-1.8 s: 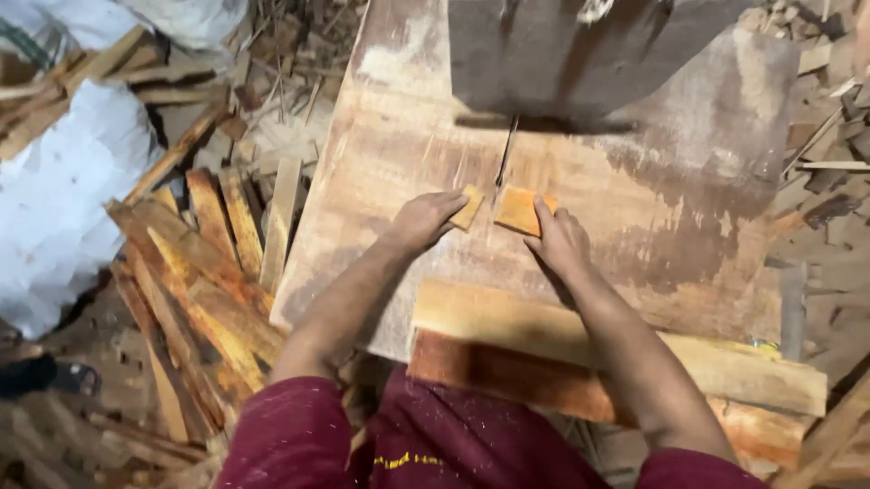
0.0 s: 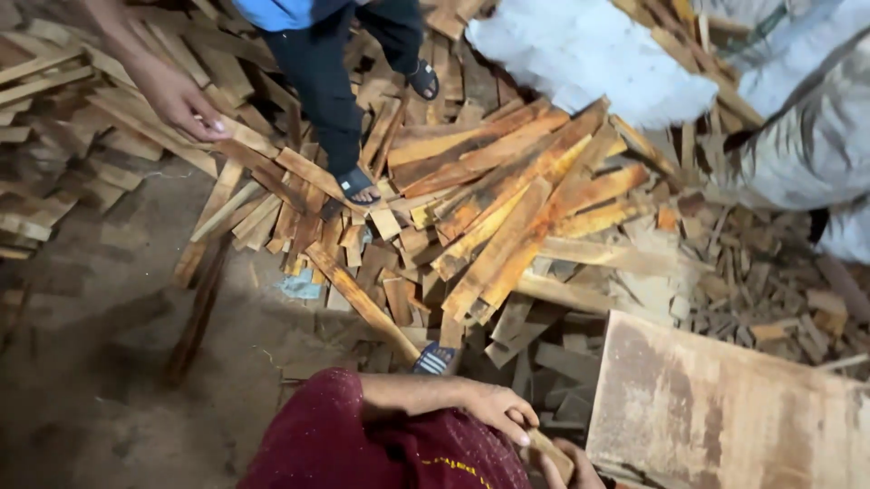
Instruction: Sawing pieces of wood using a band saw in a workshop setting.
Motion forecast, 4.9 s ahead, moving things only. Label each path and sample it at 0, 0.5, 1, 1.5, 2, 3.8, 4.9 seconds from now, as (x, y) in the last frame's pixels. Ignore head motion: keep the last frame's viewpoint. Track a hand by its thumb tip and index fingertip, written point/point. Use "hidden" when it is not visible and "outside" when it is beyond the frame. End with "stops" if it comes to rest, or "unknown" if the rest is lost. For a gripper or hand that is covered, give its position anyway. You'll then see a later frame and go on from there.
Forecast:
long orange-stained plank: (534, 242) (534, 242) (534, 242) (534, 242) (534, 242) hidden (557, 313)
long pale plank: (564, 292) (564, 292) (564, 292) (564, 292) (564, 292) (564, 292) (536, 266)
left hand: (522, 440)/(534, 423) (501, 414)/(507, 396) (505, 410)/(510, 391) (517, 424)/(517, 404) (508, 415)/(506, 397) (443, 256)/(453, 240) (455, 366)/(456, 371)

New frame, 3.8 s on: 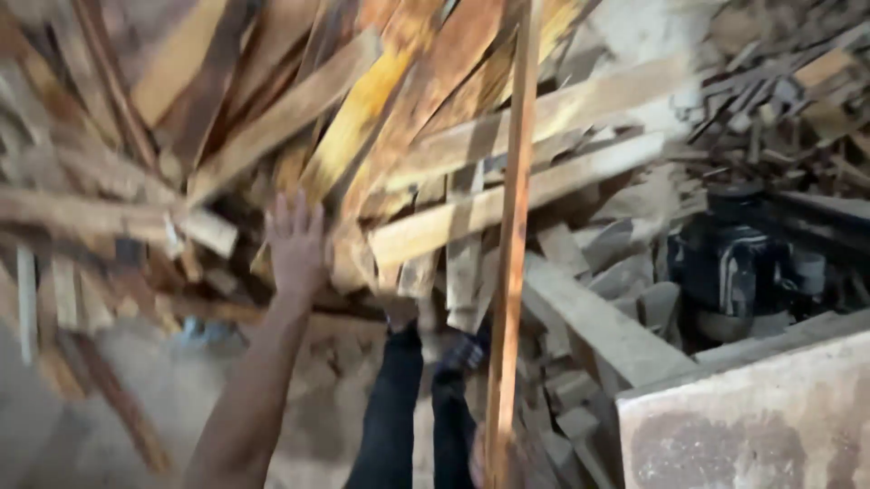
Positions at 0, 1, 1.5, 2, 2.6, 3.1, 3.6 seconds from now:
long orange-stained plank: hidden (557, 241) (533, 288) (514, 328) (469, 387) outside outside
long pale plank: (517, 198) (495, 279) hidden hidden hidden hidden (842, 438)
pale plank with dark bark edge: (537, 122) (537, 122) (564, 98) (465, 217) outside outside outside
left hand: (342, 242)/(340, 205) (445, 371)/(448, 366) (445, 169)/(443, 121) (444, 162)/(441, 151) outside/(215, 447) outside outside

